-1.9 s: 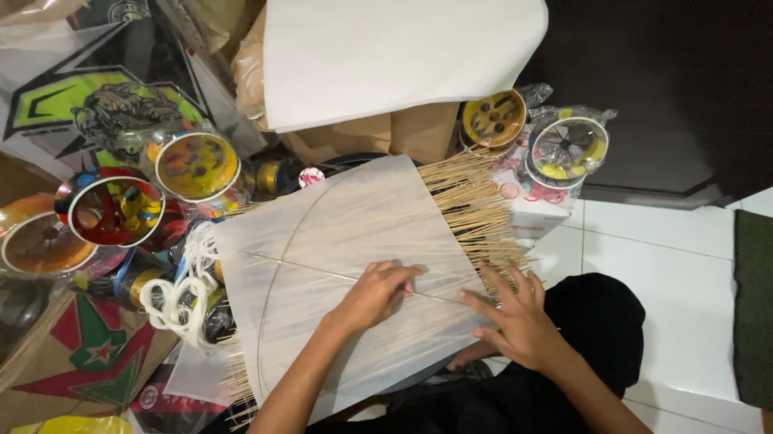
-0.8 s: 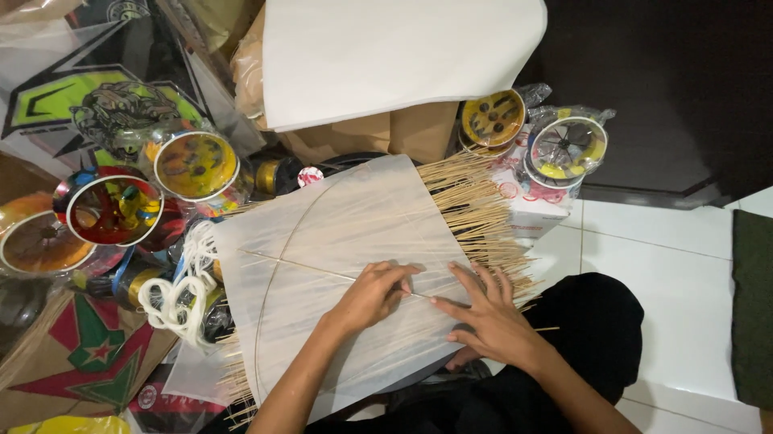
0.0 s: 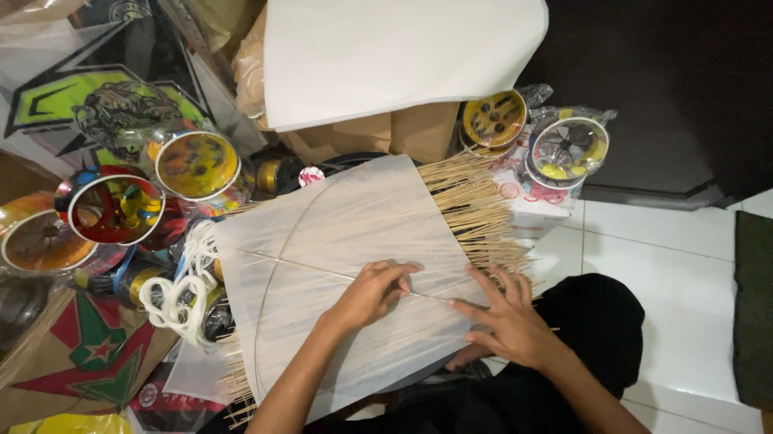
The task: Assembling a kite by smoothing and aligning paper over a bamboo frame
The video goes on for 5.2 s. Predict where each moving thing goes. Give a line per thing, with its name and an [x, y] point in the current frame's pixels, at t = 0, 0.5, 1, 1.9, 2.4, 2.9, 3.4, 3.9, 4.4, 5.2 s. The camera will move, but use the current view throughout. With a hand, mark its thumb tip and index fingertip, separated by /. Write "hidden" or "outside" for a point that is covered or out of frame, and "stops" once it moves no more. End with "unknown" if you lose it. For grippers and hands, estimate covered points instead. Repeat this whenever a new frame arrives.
bamboo kite frame: [350, 277] [349, 278] [350, 275] [350, 277] [349, 278] [349, 274] [349, 271] [340, 273] [347, 278] [326, 250]
left hand: [402, 297]/[419, 271] [400, 298]/[417, 271] [403, 296]/[417, 269] [407, 299]/[417, 268] [403, 297]/[416, 268] [403, 294]/[416, 266] [396, 302]/[410, 276] [395, 307]/[405, 281] [279, 285]/[267, 284] [209, 283]/[210, 287]
right hand: [462, 334]/[448, 302] [484, 337]/[467, 302] [491, 325]/[478, 309] [479, 314]/[481, 308] [475, 315]/[478, 307] [477, 320]/[491, 319] [467, 301]/[467, 288] [448, 290]/[445, 279] [445, 286]/[443, 274] [465, 167]/[462, 160]

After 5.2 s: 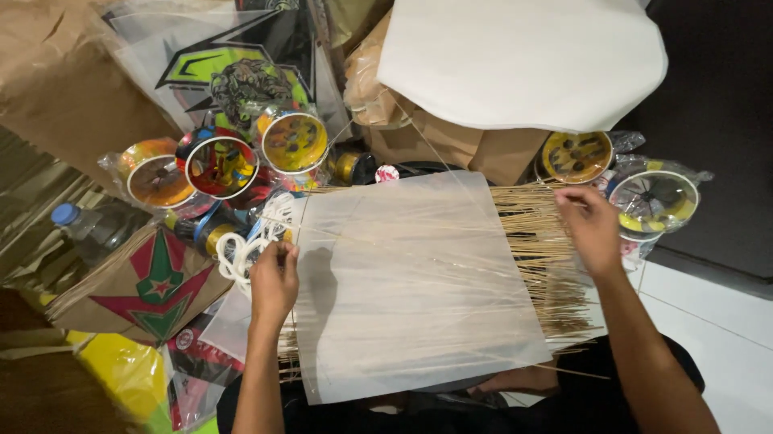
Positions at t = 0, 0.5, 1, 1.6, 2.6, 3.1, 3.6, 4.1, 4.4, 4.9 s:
bamboo kite frame: [405, 247] [402, 250] [410, 210] [403, 211] [408, 268] [407, 271] [405, 266] [407, 260] stops
left hand: [296, 249]/[295, 254] [300, 246]/[301, 249] [298, 235]/[299, 235] [240, 252]/[241, 236] [319, 280]/[318, 277] [338, 285]/[332, 269] [330, 280]/[328, 270] [332, 274]/[335, 271] stops
right hand: [558, 202]/[556, 194] [363, 258]/[361, 240] [312, 257]/[309, 246] [350, 197]/[348, 188] [384, 195]/[382, 195] [386, 203]/[383, 208] stops

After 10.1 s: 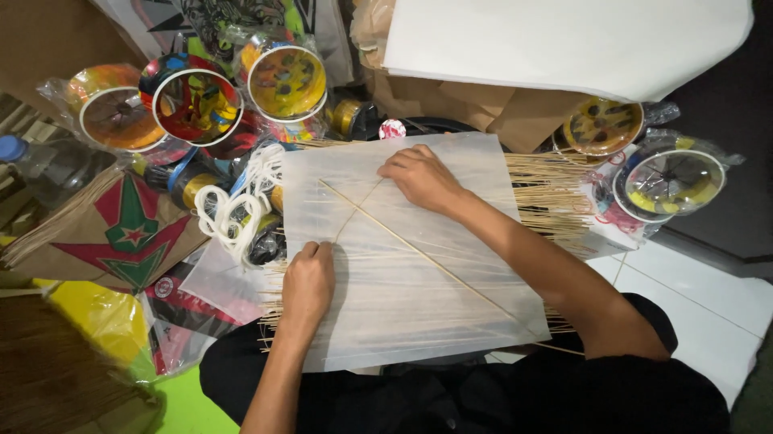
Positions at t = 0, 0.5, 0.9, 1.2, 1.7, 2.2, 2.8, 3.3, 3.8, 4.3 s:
right hand: [393, 176]/[385, 178] [445, 197]/[436, 182] [533, 280]/[532, 266] [547, 322]/[545, 308] [541, 333]/[537, 320] [543, 333]/[538, 324] [540, 334]/[541, 326] [536, 341]/[537, 331] stops

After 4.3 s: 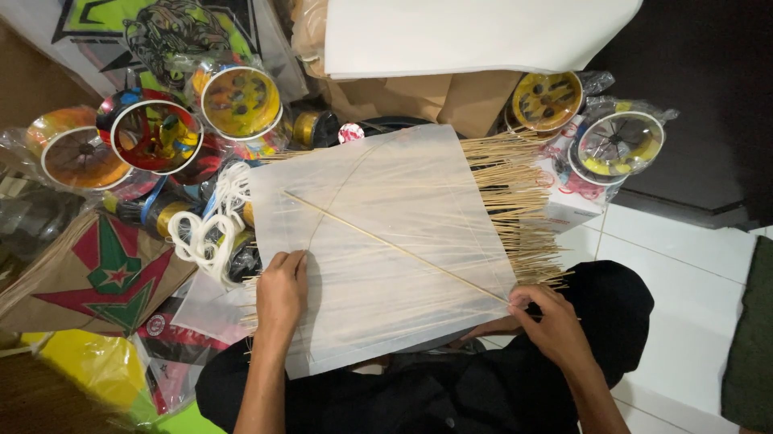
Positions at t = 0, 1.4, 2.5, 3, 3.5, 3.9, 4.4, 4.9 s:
left hand: [304, 263]/[303, 255] [306, 263]/[305, 249] [307, 264]/[307, 249] [315, 259]/[307, 252] [315, 256]/[309, 241] [318, 256]/[313, 229] [334, 242]/[318, 234] [351, 245]/[333, 220]

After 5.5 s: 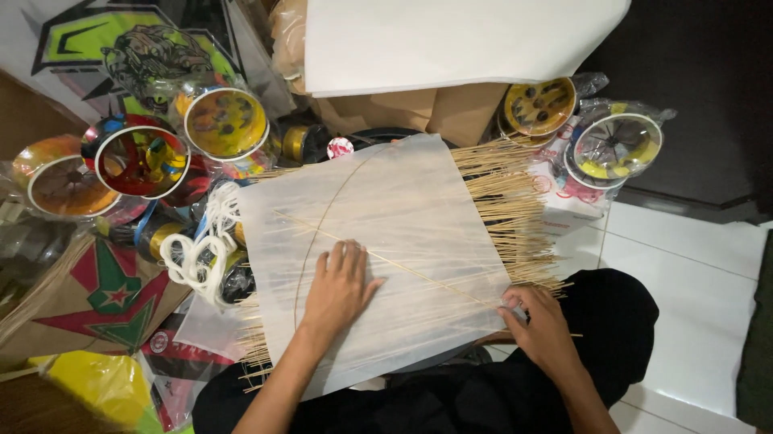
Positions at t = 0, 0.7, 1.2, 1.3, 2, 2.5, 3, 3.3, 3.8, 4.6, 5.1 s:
bamboo kite frame: [367, 253] [375, 253] [371, 255] [371, 254] [370, 252] [368, 252] [372, 251] [372, 251] [372, 251] [372, 251] [384, 252]
translucent white kite paper sheet: [368, 259] [377, 261] [377, 262] [377, 263] [376, 261] [373, 261] [379, 260] [379, 260] [379, 260] [379, 260] [388, 259]
left hand: [384, 278]/[360, 245] [447, 304]/[421, 267] [462, 316]/[444, 277] [463, 315]/[443, 276] [475, 323]/[458, 280] [474, 326]/[457, 281] [379, 249]/[375, 250] [372, 219]/[369, 225] [429, 251]/[417, 214] [473, 268]/[475, 258] [525, 316]/[518, 297]
right hand: [501, 315]/[506, 302] [504, 314]/[506, 303] [510, 305]/[520, 288] [520, 304]/[536, 285] [517, 313]/[533, 289] [531, 308]/[555, 286] [492, 262]/[496, 240] [444, 230]/[438, 215] [465, 218]/[416, 216] [518, 297]/[521, 285] [544, 305]/[555, 292]

